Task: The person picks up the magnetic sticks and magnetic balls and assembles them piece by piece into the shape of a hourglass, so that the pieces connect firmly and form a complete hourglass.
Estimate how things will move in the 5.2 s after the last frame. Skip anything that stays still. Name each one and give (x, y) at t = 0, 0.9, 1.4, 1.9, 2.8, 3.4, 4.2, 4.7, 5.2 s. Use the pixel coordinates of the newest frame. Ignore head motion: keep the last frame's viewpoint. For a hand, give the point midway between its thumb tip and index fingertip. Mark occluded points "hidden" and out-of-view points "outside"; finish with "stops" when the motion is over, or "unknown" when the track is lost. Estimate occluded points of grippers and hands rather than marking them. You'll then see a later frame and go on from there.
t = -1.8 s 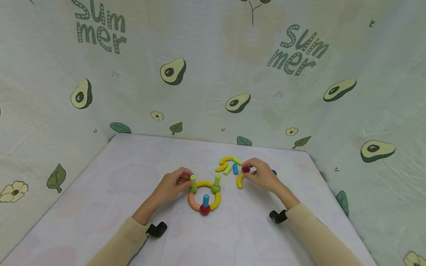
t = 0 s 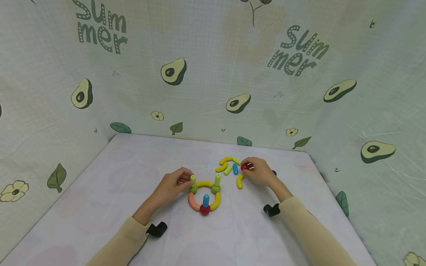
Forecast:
red magnetic ball: (244, 168) (224, 170) (220, 172) (219, 171) (213, 172) (211, 173) (208, 175) (209, 174) (214, 172)
short light green magnetic stick: (193, 180) (193, 180) (193, 180) (194, 180) (199, 180) (200, 181) (202, 181) (203, 181) (208, 178)
left hand: (193, 183) (193, 183) (193, 182) (194, 182) (201, 181) (202, 181) (203, 183) (204, 183) (207, 187)
right hand: (243, 169) (222, 172) (218, 174) (219, 174) (214, 175) (212, 176) (208, 178) (210, 177) (215, 174)

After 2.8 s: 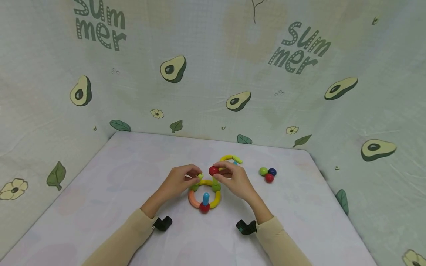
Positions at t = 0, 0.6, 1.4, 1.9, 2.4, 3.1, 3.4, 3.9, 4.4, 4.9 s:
short blue magnetic stick: (206, 199) (206, 199) (206, 199) (206, 199) (211, 195) (210, 192) stops
short light green magnetic stick: (199, 178) (200, 179) (202, 179) (203, 180) (208, 176) (209, 175) (209, 175) (207, 178) stops
left hand: (201, 180) (203, 180) (203, 181) (204, 181) (207, 186) (210, 192) (209, 189) (209, 184) stops

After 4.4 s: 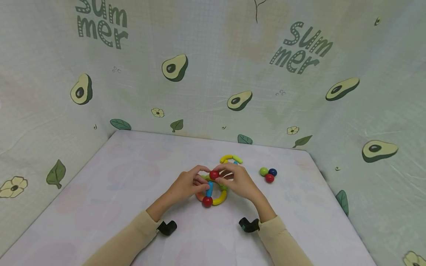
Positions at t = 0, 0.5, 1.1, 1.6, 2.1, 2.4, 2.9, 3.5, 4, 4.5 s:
right hand: (216, 178) (215, 179) (214, 180) (214, 180) (213, 180) (215, 179) (228, 173) (236, 173) (230, 171) (226, 173)

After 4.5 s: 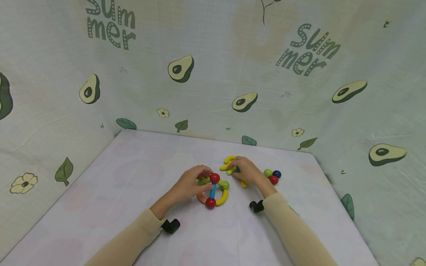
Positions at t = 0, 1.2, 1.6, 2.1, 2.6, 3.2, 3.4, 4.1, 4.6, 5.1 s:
short light green magnetic stick: (232, 171) (225, 164) (223, 165) (219, 167) (217, 169) stops
left hand: (214, 182) (214, 182) (214, 182) (214, 182) (213, 182) (213, 176) (214, 173) stops
right hand: (231, 174) (226, 166) (224, 167) (221, 169) (218, 170) (219, 170) (219, 170) (217, 170) (220, 170) (256, 176)

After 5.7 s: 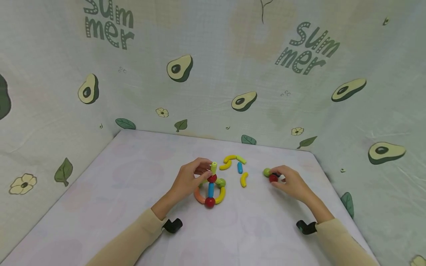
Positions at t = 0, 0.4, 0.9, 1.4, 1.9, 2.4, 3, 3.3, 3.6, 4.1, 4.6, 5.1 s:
red magnetic ball: (274, 178) (273, 179) (271, 183) (252, 171) (227, 160) (218, 159) (215, 159) (216, 159) (215, 158) (210, 159) (208, 159) (205, 159)
left hand: (212, 171) (212, 171) (213, 171) (213, 171) (213, 171) (212, 171) (212, 171) (212, 169) (211, 164) (210, 162) (208, 161) (206, 161)
right hand: (274, 180) (274, 181) (272, 185) (253, 175) (227, 164) (219, 162) (218, 162) (219, 162) (219, 162) (215, 163) (213, 164) (227, 158)

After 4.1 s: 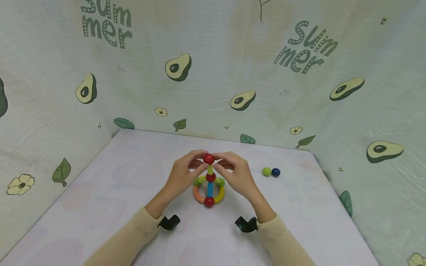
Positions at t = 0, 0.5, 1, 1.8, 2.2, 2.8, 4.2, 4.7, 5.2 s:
red magnetic ball: (209, 159) (207, 158) (204, 158) (200, 159) (201, 159) (199, 159) stops
short blue magnetic stick: (239, 167) (239, 167) (239, 167) (239, 167) (239, 167) (236, 168) (218, 163) (214, 166) (212, 167)
left hand: (208, 161) (207, 160) (204, 160) (201, 160) (201, 160) (200, 159) stops
right hand: (213, 162) (212, 163) (226, 158) (242, 164) (239, 167) (236, 172) (219, 165) (215, 167) (214, 168)

